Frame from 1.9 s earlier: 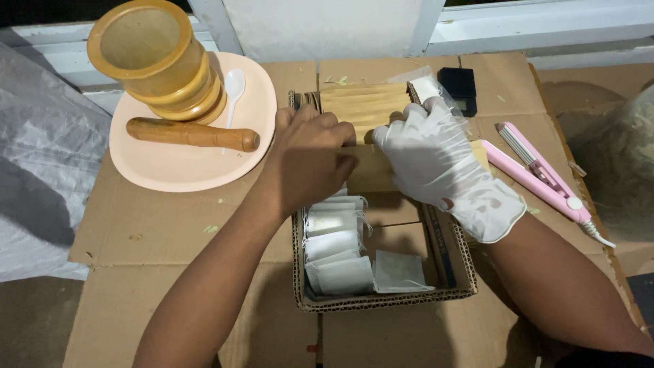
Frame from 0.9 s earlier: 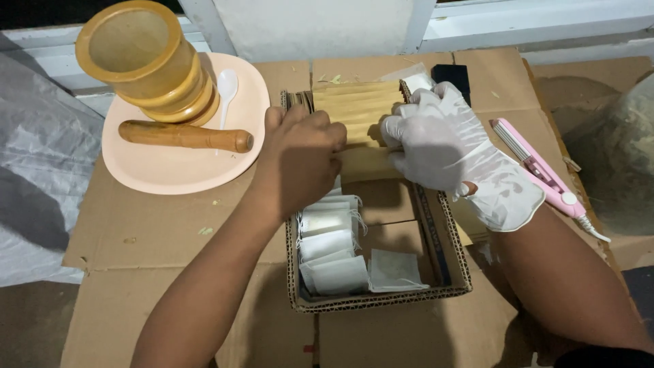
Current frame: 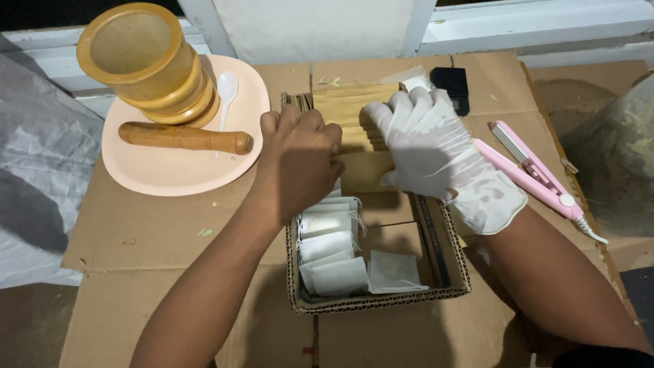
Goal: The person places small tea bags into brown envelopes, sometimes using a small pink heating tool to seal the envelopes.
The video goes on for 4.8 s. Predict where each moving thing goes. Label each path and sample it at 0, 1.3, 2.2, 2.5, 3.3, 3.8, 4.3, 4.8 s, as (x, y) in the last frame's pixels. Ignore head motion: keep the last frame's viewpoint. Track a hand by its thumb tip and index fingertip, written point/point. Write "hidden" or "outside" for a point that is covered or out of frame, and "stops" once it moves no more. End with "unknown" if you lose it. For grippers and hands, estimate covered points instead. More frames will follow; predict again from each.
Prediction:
left hand: (334, 164)/(327, 155) (341, 169)/(334, 145) (315, 186)/(331, 181) (310, 184)/(328, 184) (315, 193)/(327, 187) (320, 190)/(329, 189) (327, 196)/(340, 189) (331, 204)/(341, 194)
right hand: (382, 182)/(380, 112) (372, 174)/(368, 121) (355, 191)/(355, 190) (358, 201)/(350, 191) (356, 187)/(338, 163) (361, 190)/(346, 176) (390, 269)/(392, 254) (400, 300)/(415, 271)

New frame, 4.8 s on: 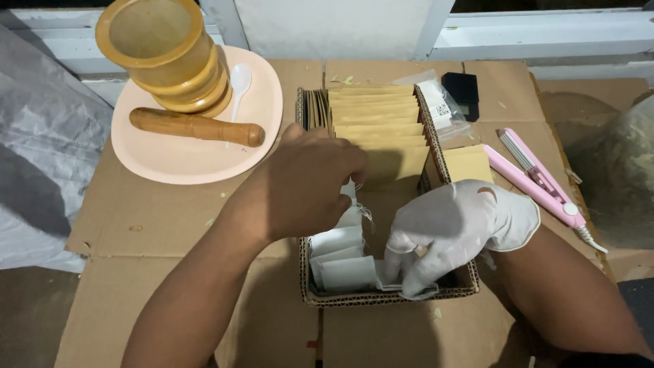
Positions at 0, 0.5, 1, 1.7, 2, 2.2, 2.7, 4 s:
white tea bag: (402, 280) (401, 240) (380, 211) (390, 272) (399, 275) (401, 275) (403, 274) (367, 165)
white tea bag: hidden (405, 279) (405, 279) hidden hidden hidden (411, 279) (366, 168)
left hand: (341, 199)/(351, 190) (353, 214)/(365, 195) (360, 202)/(388, 171) (357, 224)/(373, 199) (357, 226)/(373, 200) (361, 229)/(375, 204) (363, 227)/(375, 201) (353, 164)/(356, 138)
right hand: (405, 296)/(420, 269) (399, 224)/(397, 230) (390, 206)/(378, 208) (403, 279)/(403, 273) (398, 285)/(394, 288) (399, 287)/(390, 289) (408, 267)/(395, 282) (365, 151)/(364, 103)

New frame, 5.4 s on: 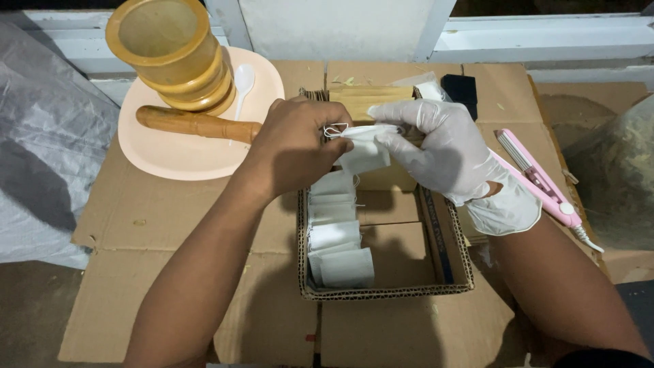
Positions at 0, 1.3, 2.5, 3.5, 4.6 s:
white tea bag: (364, 150) (385, 192) (379, 206) (364, 195) (353, 192)
white tea bag: (363, 146) (386, 195) (380, 209) (363, 197) (352, 195)
left hand: (353, 143)/(353, 134) (326, 194)/(337, 171) (336, 196)/(344, 174) (317, 191)/(332, 173) (321, 254)/(328, 234)
right hand: (385, 136)/(375, 114) (386, 172)/(388, 169) (376, 181)/(365, 183) (375, 183)/(358, 180) (373, 176)/(362, 176)

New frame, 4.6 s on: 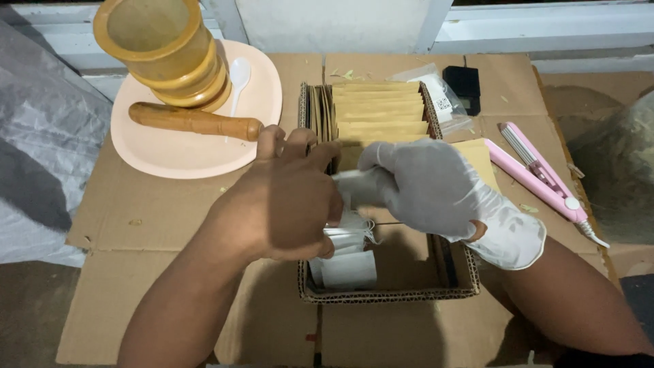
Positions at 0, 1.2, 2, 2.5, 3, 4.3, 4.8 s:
white tea bag: (355, 190) (348, 201) (345, 202) (346, 204) (344, 197) (385, 198) (371, 197)
white tea bag: (354, 193) (348, 209) (345, 209) (346, 210) (343, 204) (341, 189) (341, 189)
left hand: (322, 254)/(328, 234) (321, 246)/(316, 234) (321, 243)/(312, 235) (319, 243)/(313, 238) (321, 241)/(312, 235) (313, 192)/(309, 187) (309, 196)/(300, 190)
right hand: (376, 173)/(364, 174) (385, 192)/(354, 197) (350, 189)/(362, 183) (369, 194)/(337, 197) (363, 201)/(341, 194) (382, 175)/(365, 163) (353, 188)/(341, 170)

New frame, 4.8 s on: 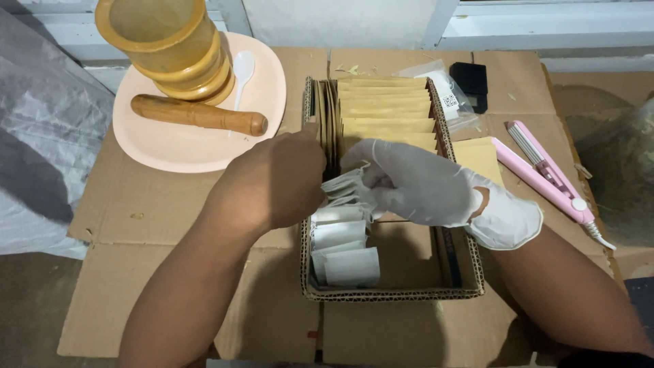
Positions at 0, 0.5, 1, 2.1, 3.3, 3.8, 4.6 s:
white tea bag: (376, 195) (388, 178) (392, 184) (395, 183) (384, 174) (386, 173) (390, 171)
left hand: (313, 193)/(304, 187) (358, 175)/(357, 159) (375, 175)/(381, 150) (369, 163)/(362, 154) (367, 173)/(368, 151) (376, 183)/(390, 124) (402, 194)/(405, 133)
right hand: (357, 186)/(346, 167) (405, 163)/(389, 144) (402, 167)/(404, 174) (399, 179)/(408, 150) (394, 163)/(409, 123) (396, 180)/(382, 150) (421, 181)/(418, 154)

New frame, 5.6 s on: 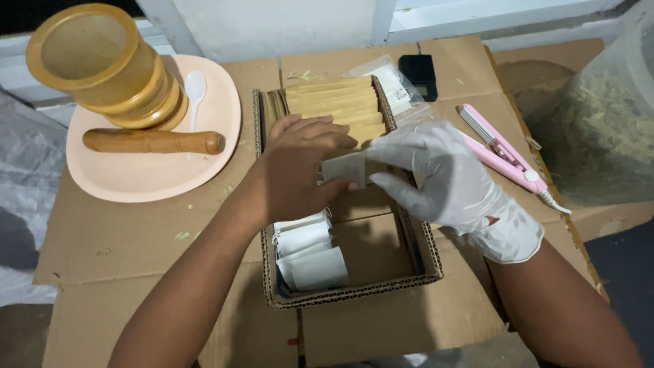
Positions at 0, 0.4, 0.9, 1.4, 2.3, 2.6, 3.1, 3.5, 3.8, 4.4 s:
pink heat sealer: (501, 154) (501, 154) (506, 137) (498, 132) (458, 131) (440, 131) (388, 137) (382, 142) (383, 136) (378, 135)
white tea bag: (344, 171) (351, 178) (360, 186) (360, 186) (360, 186) (360, 186) (337, 170) (333, 172) (332, 162) (331, 160)
left hand: (348, 184)/(354, 148) (436, 172)/(453, 137) (494, 167)/(498, 115) (468, 160)/(481, 124) (398, 165)/(409, 104) (325, 157)/(317, 145) (317, 163)/(314, 154) (316, 165)/(317, 170) (318, 176)/(315, 160) (320, 166)/(316, 164)
right hand: (378, 178)/(366, 154) (462, 138)/(466, 116) (486, 154)/(508, 139) (475, 147)/(497, 127) (432, 157)/(417, 108) (427, 150)/(408, 120) (388, 160)/(371, 135) (380, 159)/(363, 136) (388, 153)/(365, 135) (382, 158)/(357, 131)

